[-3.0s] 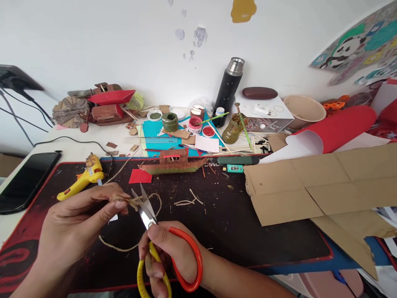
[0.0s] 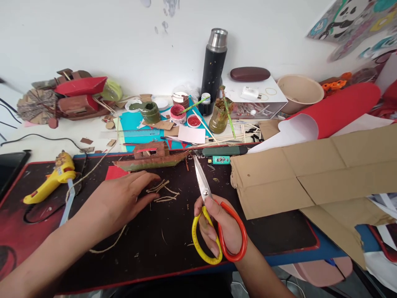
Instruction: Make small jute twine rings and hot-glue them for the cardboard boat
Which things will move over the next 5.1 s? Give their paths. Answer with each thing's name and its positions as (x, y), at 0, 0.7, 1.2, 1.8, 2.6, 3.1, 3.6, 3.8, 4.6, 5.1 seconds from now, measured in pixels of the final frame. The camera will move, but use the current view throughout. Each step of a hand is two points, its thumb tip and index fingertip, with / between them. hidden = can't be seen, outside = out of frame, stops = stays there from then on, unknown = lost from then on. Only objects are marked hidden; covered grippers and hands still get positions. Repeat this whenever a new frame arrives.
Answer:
scissors with red and yellow handles: (208, 202) (206, 203) (205, 202) (204, 202) (204, 203) (203, 203) (203, 203) (203, 203) (181, 245) (126, 277)
left hand: (158, 190)/(156, 185) (156, 185)/(154, 187) (157, 190)/(155, 184) (151, 189)/(149, 191) (151, 183)/(155, 182) (148, 185)/(149, 185) (152, 190)/(153, 191) (151, 192)/(153, 192) (158, 240)/(170, 222) (108, 269)/(129, 269)
right hand: (206, 195)/(195, 216) (202, 197)/(193, 216) (201, 196)/(192, 215) (200, 196)/(191, 214) (199, 196)/(191, 214) (199, 197)/(190, 215) (198, 197)/(189, 214) (198, 198)/(189, 214) (177, 246)/(166, 253) outside/(123, 275)

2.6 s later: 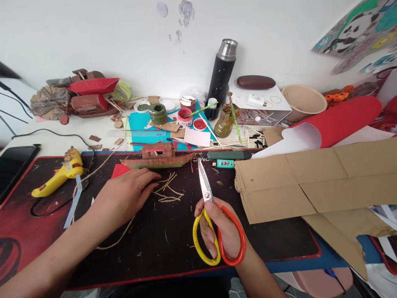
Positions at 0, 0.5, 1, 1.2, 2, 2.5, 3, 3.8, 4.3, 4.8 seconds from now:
scissors with red and yellow handles: (209, 204) (209, 205) (208, 205) (208, 205) (187, 241) (137, 267) (100, 223) (43, 156) (64, 146) (75, 141)
bunch of short jute twine pieces: (165, 184) (162, 183) (166, 193) stops
left hand: (157, 182)/(159, 182) (154, 185)/(153, 184) (157, 190)/(157, 191) (156, 192)/(157, 192) (166, 238)/(175, 222) (120, 263)/(135, 266) unknown
right hand: (205, 198)/(195, 215) (205, 199)/(194, 216) (203, 199)/(193, 216) (203, 199)/(193, 215) (184, 245)/(170, 253) (118, 297)/(126, 273) (148, 246)/(143, 236) (163, 242)/(165, 237) (168, 229)/(166, 231) (166, 227)/(165, 230)

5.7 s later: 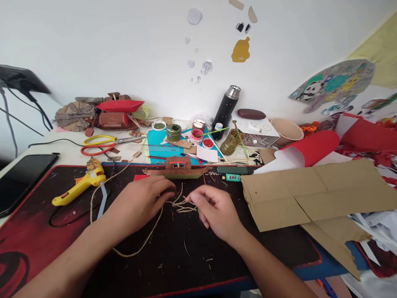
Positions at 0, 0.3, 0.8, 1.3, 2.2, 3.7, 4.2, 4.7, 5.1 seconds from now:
single short jute twine piece: (181, 193) (183, 189) (181, 192) (180, 177) (189, 176) (175, 180) (178, 183) (178, 185) (178, 190)
left hand: (171, 191)/(174, 192) (174, 197)/(173, 198) (174, 195)/(174, 196) (181, 183)/(176, 185) (196, 182)/(189, 190) (183, 169)/(176, 176) (186, 174)/(178, 180) (189, 177)/(178, 181) (188, 180)/(176, 182)
right hand: (190, 193)/(187, 205) (188, 168)/(184, 176) (196, 173)/(192, 179) (190, 176)/(188, 178) (199, 170)/(195, 175) (185, 177)/(185, 180) (191, 175)/(188, 180) (187, 184)/(187, 190) (183, 191)/(186, 197)

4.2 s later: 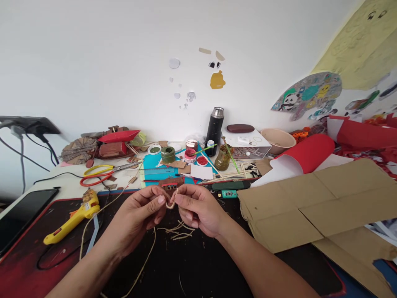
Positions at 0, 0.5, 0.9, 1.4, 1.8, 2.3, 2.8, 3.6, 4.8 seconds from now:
left hand: (170, 195)/(166, 202) (172, 197)/(166, 203) (175, 201)/(165, 204) (173, 202)/(171, 202) (171, 200)/(165, 201) (171, 197)/(164, 199) (178, 201)/(170, 208) (177, 206)/(170, 210) (179, 204)/(169, 206)
right hand: (174, 196)/(175, 201) (168, 205)/(174, 212) (164, 213)/(173, 220) (170, 203)/(176, 209) (165, 207)/(173, 210) (169, 198)/(175, 202) (172, 193)/(175, 197) (173, 192)/(176, 198) (169, 192)/(174, 200)

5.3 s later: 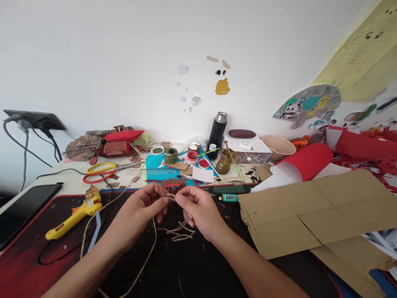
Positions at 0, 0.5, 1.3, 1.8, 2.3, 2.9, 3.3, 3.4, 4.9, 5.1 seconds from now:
left hand: (176, 197)/(167, 201) (180, 203)/(171, 203) (176, 197)/(170, 196) (173, 193)/(169, 192) (176, 197)/(170, 198) (176, 200)/(172, 199) stops

